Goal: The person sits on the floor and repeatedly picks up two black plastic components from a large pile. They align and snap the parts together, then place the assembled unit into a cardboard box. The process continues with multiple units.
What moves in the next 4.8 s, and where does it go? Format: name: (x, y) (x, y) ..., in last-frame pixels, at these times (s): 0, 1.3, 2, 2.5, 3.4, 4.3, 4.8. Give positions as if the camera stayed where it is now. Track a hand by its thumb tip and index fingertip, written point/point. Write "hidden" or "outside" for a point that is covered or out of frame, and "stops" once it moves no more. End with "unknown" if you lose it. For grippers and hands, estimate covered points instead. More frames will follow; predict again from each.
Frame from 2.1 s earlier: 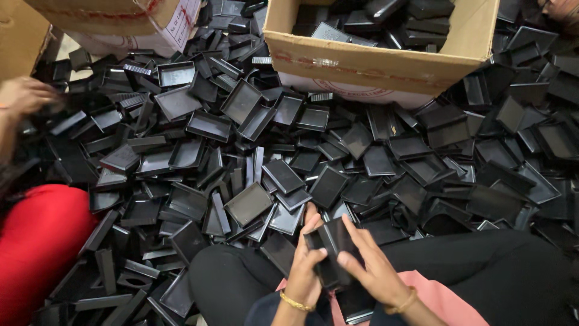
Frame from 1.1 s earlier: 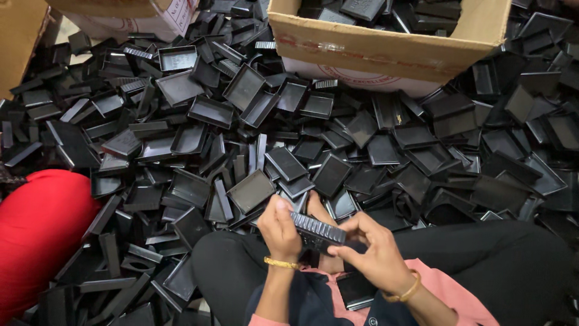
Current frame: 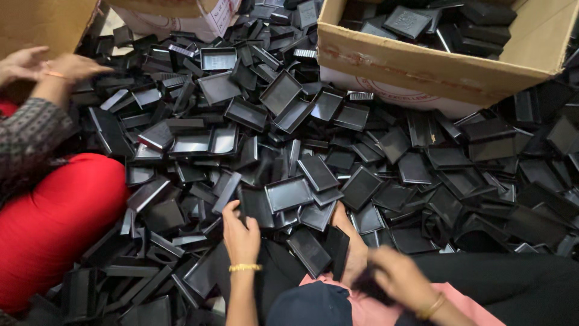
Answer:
black plastic case half: (256, 206) (316, 249) (370, 273) (369, 243) (400, 29) stops
black plastic case half: hidden hidden hidden hidden (347, 234) (376, 261) (369, 259)
left hand: (250, 218)/(235, 201) (280, 227)/(308, 214) (346, 224)/(364, 241) (329, 201)/(346, 215) (325, 230)/(336, 215) (362, 244)/(380, 237) (356, 229)/(375, 226)
right hand: (376, 273)/(368, 257) (382, 209)/(377, 173) (357, 268)/(359, 274) (381, 253)/(386, 247) (400, 247)/(403, 224) (384, 279)/(391, 225) (372, 277)/(380, 239)

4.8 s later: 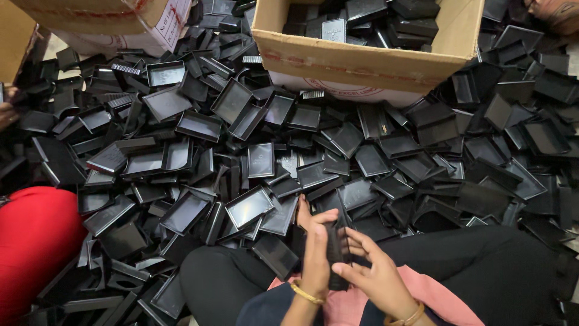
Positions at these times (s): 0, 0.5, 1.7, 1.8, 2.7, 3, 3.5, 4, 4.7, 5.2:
black plastic case half: (337, 254) (331, 258) (426, 34) stops
black plastic case half: hidden hidden (334, 234) (341, 231) (368, 74) outside stops
left hand: (316, 227)/(335, 221) (299, 223)/(305, 233) (309, 209)/(331, 201) (317, 212)/(336, 206) (310, 217)/(314, 210) (322, 210)/(323, 205) (344, 130)/(341, 108) (288, 200)/(297, 185) unknown
right hand: (339, 270)/(345, 232) (334, 283)/(335, 260) (349, 245)/(354, 217) (342, 252)/(349, 226) (399, 116)/(383, 99) (367, 138)/(373, 125) (377, 130)/(387, 108) (376, 199)/(374, 185) (443, 94)/(449, 80) (436, 157)/(435, 145)

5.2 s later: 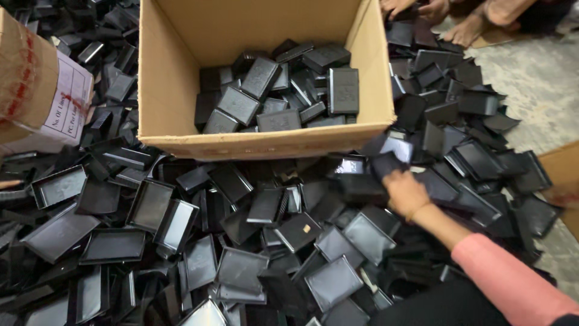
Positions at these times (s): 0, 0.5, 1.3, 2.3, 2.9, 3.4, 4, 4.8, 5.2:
black plastic case half: hidden hidden (336, 323) outside outside (299, 94) stops
black plastic case half: hidden hidden hidden hidden hidden (348, 182) outside outside outside
right hand: (390, 196)/(386, 183) (354, 292)/(353, 274) outside/(351, 306) outside/(337, 306) outside (335, 201)/(333, 168) (364, 325)/(359, 295) outside/(334, 317) outside/(323, 325)

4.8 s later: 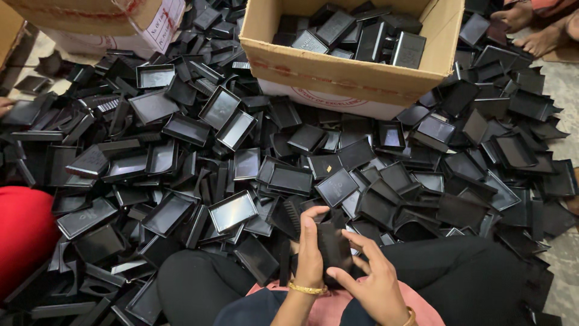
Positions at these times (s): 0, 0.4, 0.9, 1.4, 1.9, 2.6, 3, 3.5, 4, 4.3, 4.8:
black plastic case half: (332, 248) (327, 250) (318, 255) (373, 96) (378, 34) (378, 34) (378, 34) hidden hidden hidden hidden
black plastic case half: hidden hidden hidden hidden hidden (326, 239) (323, 259) (305, 210) (355, 39) stops
black plastic case half: hidden hidden hidden hidden hidden hidden hidden hidden (262, 226) (288, 254) (317, 266)
left hand: (305, 220)/(324, 211) (305, 218)/(329, 216) (292, 212)/(311, 233) (296, 162)/(296, 159) (334, 169)/(327, 139) (292, 213)/(309, 207) (303, 230)/(314, 229) (272, 234)/(270, 228) (237, 216)/(239, 204) (257, 228)/(284, 215) (300, 231)/(325, 223)
right hand: (333, 271)/(346, 230) (332, 271)/(334, 237) (328, 275)/(316, 255) (393, 135)/(390, 112) (362, 225)/(358, 212) (335, 256)/(339, 217) (336, 273)/(321, 246) (326, 224)/(337, 227) (369, 213)/(347, 183) (337, 241)/(343, 211) (321, 266)/(328, 246)

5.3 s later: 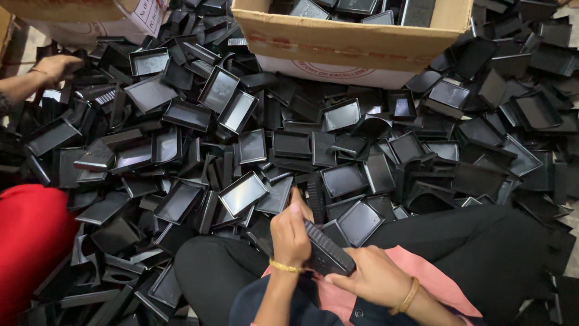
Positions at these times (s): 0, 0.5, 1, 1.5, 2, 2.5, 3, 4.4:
black plastic case half: (327, 250) outside stops
black plastic case half: hidden hidden (302, 224) (315, 231) (308, 216) (412, 15) stops
black plastic case half: hidden hidden hidden hidden hidden hidden (313, 168) (321, 221)
left hand: (294, 204)/(307, 216) (321, 197)/(313, 191) (268, 202)/(290, 191) (290, 196)/(311, 199) (267, 193)/(281, 195) (327, 125)/(317, 115) (311, 189)/(311, 166) (289, 188)/(296, 199)
right hand: (332, 281)/(341, 269) (336, 175)/(322, 141) (350, 200)/(357, 206) (329, 246)/(320, 229) (326, 217)/(334, 205) (393, 177)/(387, 170) (363, 196)/(368, 169) (335, 241)/(341, 224)

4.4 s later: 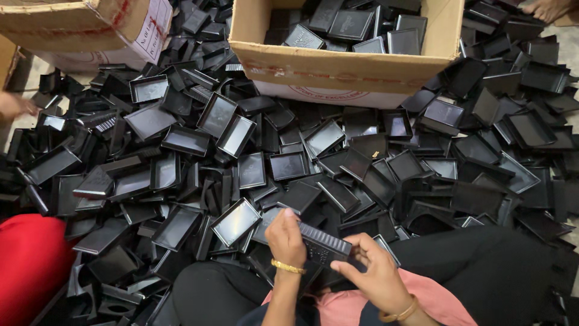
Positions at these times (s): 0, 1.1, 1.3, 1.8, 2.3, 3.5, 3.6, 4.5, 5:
black plastic case half: (321, 245) (345, 31) (345, 31) (345, 31) (345, 31) (345, 31) (345, 31) hidden hidden
black plastic case half: hidden (340, 174) (350, 189) (431, 219) hidden hidden hidden hidden hidden
black plastic case half: hidden hidden hidden hidden hidden (324, 249) (326, 253) (322, 39) (338, 36)
left hand: (288, 212)/(295, 222) (295, 219)/(299, 217) (304, 216)/(314, 211) (360, 237)/(349, 209) (289, 151)/(291, 135) (303, 225)/(321, 214) (300, 229)/(322, 217) (183, 189)/(175, 174) (231, 221)/(221, 208)
right hand: (336, 266)/(342, 247) (342, 186)/(343, 171) (361, 180)/(372, 189) (439, 229)/(447, 213) outside (331, 268)/(338, 228) (332, 269)/(333, 233) (354, 100)/(338, 95) (319, 203)/(282, 182)

